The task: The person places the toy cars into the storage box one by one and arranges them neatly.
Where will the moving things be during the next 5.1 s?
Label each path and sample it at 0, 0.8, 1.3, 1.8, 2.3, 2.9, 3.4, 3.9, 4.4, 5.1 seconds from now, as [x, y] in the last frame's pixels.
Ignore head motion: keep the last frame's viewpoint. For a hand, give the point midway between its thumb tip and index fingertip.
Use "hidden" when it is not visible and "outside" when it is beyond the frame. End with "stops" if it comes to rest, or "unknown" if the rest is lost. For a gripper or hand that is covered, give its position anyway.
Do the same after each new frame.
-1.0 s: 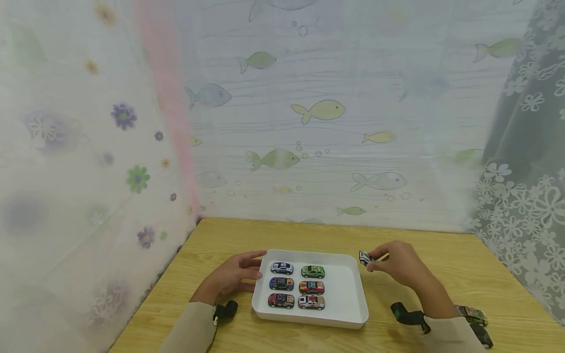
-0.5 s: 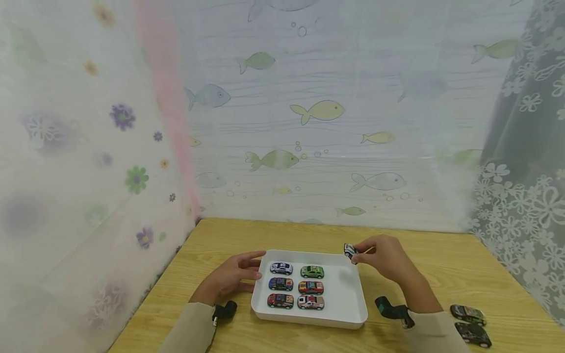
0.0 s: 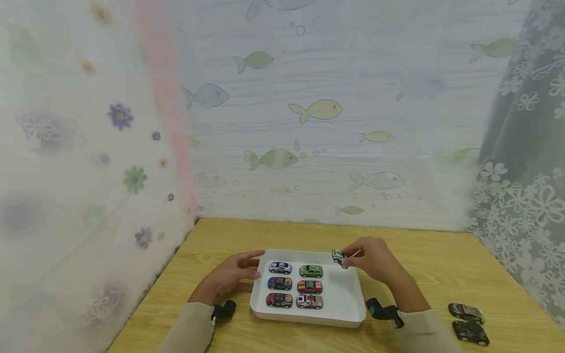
white, blue and green toy car: [339, 258] [332, 272] [334, 277] stops
right hand: [339, 259] [331, 271] [331, 276] [332, 277] [332, 276] [345, 269] [368, 270] [396, 271] [417, 273] [456, 298]

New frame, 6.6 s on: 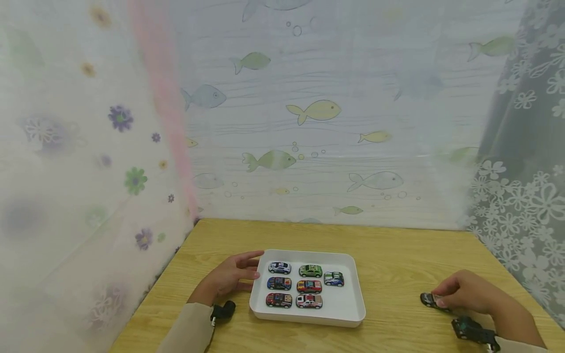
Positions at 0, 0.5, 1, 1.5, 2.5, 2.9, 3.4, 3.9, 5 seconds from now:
dark green patterned toy car: [435, 301] [414, 295] [399, 292] [392, 290] [355, 265] [341, 274] [338, 291] [338, 295] [339, 290]
right hand: [432, 297] [410, 292] [396, 290] [387, 289] [354, 267] [340, 275] [335, 292] [334, 291] [334, 283]

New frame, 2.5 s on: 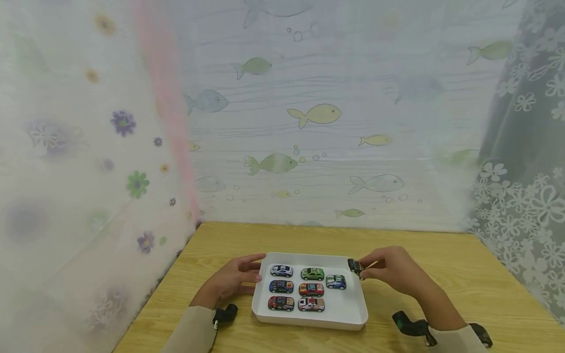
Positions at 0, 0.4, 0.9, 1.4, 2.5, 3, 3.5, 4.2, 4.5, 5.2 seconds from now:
dark green patterned toy car: [357, 268] [343, 277] [340, 294] [340, 298] [341, 292] stops
black toy car: [478, 335] [478, 335] [478, 335] [478, 335] [478, 335] [478, 335] [478, 335] [478, 335] [470, 333] [450, 327]
right hand: [356, 270] [342, 278] [337, 295] [336, 294] [336, 286] [375, 275] [438, 294] [473, 327] unknown

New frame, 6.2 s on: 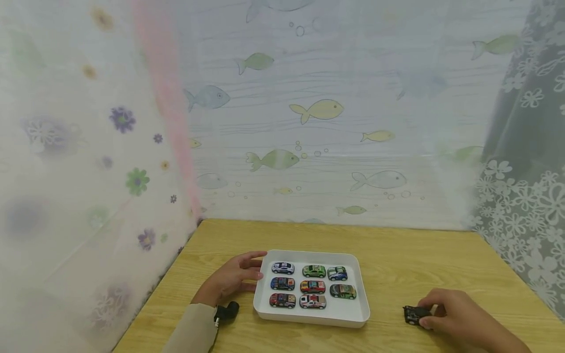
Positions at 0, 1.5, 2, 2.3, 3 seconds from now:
black toy car: [418, 317] [350, 289] [346, 299] [346, 305] [346, 308]
right hand: [417, 316] [351, 288] [343, 297] [342, 303] [348, 295]

